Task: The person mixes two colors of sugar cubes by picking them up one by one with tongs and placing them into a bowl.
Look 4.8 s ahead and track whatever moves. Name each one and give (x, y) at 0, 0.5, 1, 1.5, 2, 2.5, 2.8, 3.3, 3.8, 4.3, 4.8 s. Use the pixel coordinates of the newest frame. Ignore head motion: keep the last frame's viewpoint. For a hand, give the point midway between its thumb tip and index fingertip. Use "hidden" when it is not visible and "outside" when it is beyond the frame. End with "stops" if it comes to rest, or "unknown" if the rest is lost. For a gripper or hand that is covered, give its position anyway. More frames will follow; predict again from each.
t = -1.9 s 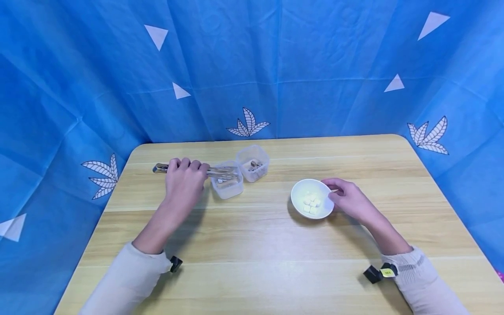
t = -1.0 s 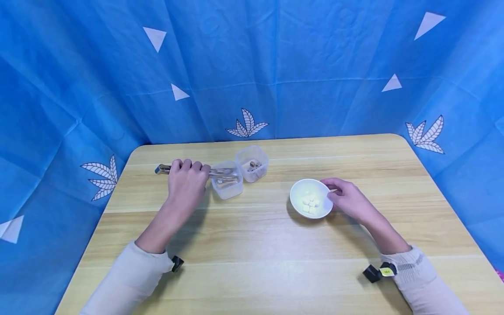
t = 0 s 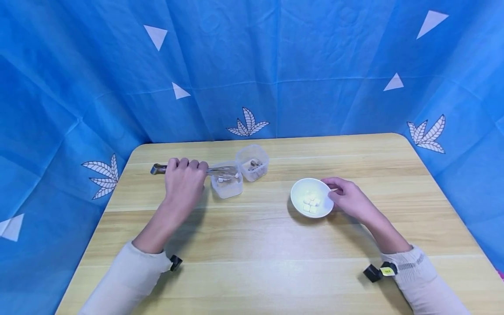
metal tongs: (195, 170) (188, 170) (194, 167) (218, 168) (244, 173) (259, 180) (256, 178) (226, 169) (204, 170) (192, 171) (197, 171)
white sugar cube: (232, 172) (228, 169) (239, 162) (263, 165) (287, 173) (302, 183) hidden hidden hidden hidden hidden
left hand: (189, 173) (192, 166) (202, 162) (225, 165) (250, 171) (264, 178) (262, 176) (232, 167) (210, 166) (198, 168) (199, 173)

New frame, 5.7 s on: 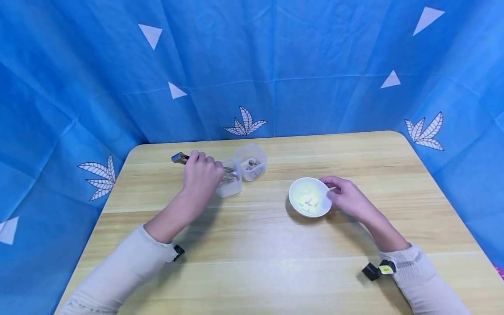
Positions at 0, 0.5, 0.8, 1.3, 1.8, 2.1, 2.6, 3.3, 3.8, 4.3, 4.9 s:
metal tongs: (206, 167) (203, 168) (199, 170) (190, 170) (187, 170) (189, 168) (201, 166) (238, 171) (259, 178) (266, 180) (247, 173)
white sugar cube: hidden hidden (227, 176) (226, 172) (228, 166) (232, 163) (247, 160) (282, 171) (302, 180) (308, 183) hidden
left hand: (206, 169) (203, 168) (199, 169) (184, 174) (190, 164) (196, 163) (209, 160) (246, 169) (264, 177) (272, 179) (253, 172)

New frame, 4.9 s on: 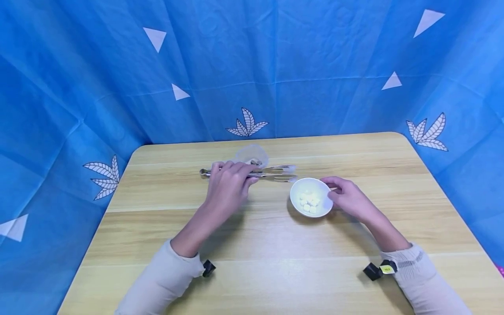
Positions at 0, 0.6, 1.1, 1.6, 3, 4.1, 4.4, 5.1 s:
metal tongs: (249, 173) (214, 168) (195, 165) (198, 166) (215, 162) (202, 165) (196, 166) (193, 163)
white sugar cube: (236, 175) (236, 175) (236, 175) (236, 175) hidden (233, 174) (231, 171) (237, 162)
left hand: (255, 172) (219, 165) (200, 161) (198, 165) (213, 166) (202, 163) (196, 164) (196, 157)

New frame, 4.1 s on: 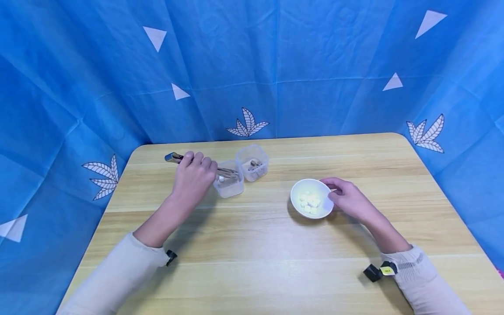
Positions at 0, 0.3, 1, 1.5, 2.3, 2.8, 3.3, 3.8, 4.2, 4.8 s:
metal tongs: (202, 166) (197, 167) (195, 164) (212, 163) (252, 173) (263, 178) (252, 174) (225, 168) (211, 164) (201, 164)
white sugar cube: (234, 175) (232, 172) (238, 164) (258, 163) (296, 179) (304, 188) hidden hidden hidden hidden
left hand: (203, 163) (197, 165) (197, 158) (214, 157) (258, 168) (266, 176) (259, 171) (230, 164) (214, 161) (201, 162)

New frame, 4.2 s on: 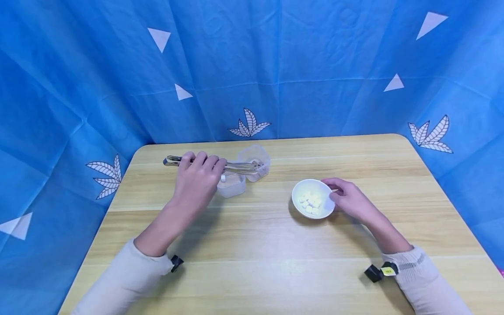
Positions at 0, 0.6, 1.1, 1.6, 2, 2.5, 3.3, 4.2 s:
metal tongs: (212, 164) (202, 164) (201, 166) (205, 169) (207, 168) (204, 165) (203, 166) (193, 167)
white sugar cube: (223, 178) (223, 178) (223, 178) hidden hidden hidden (227, 177) (230, 168)
left hand: (215, 161) (203, 161) (200, 166) (204, 169) (205, 171) (203, 167) (202, 167) (197, 162)

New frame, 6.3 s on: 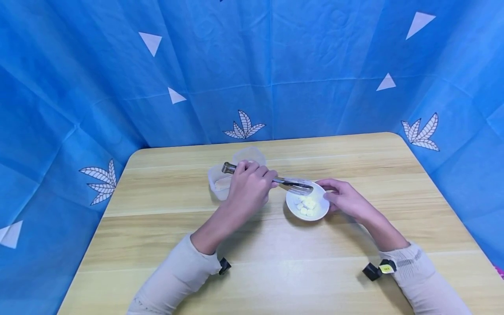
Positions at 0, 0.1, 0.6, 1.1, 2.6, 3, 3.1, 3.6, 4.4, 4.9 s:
metal tongs: (269, 178) (268, 177) (258, 171) (231, 160) (225, 149) (228, 150) (228, 150) (225, 151) (214, 151) (223, 157)
brown sugar cube: hidden hidden hidden hidden hidden hidden hidden (252, 161) (250, 155) (263, 159)
left hand: (274, 178) (274, 178) (264, 170) (239, 157) (226, 149) (228, 151) (228, 151) (224, 150) (220, 148) (230, 154)

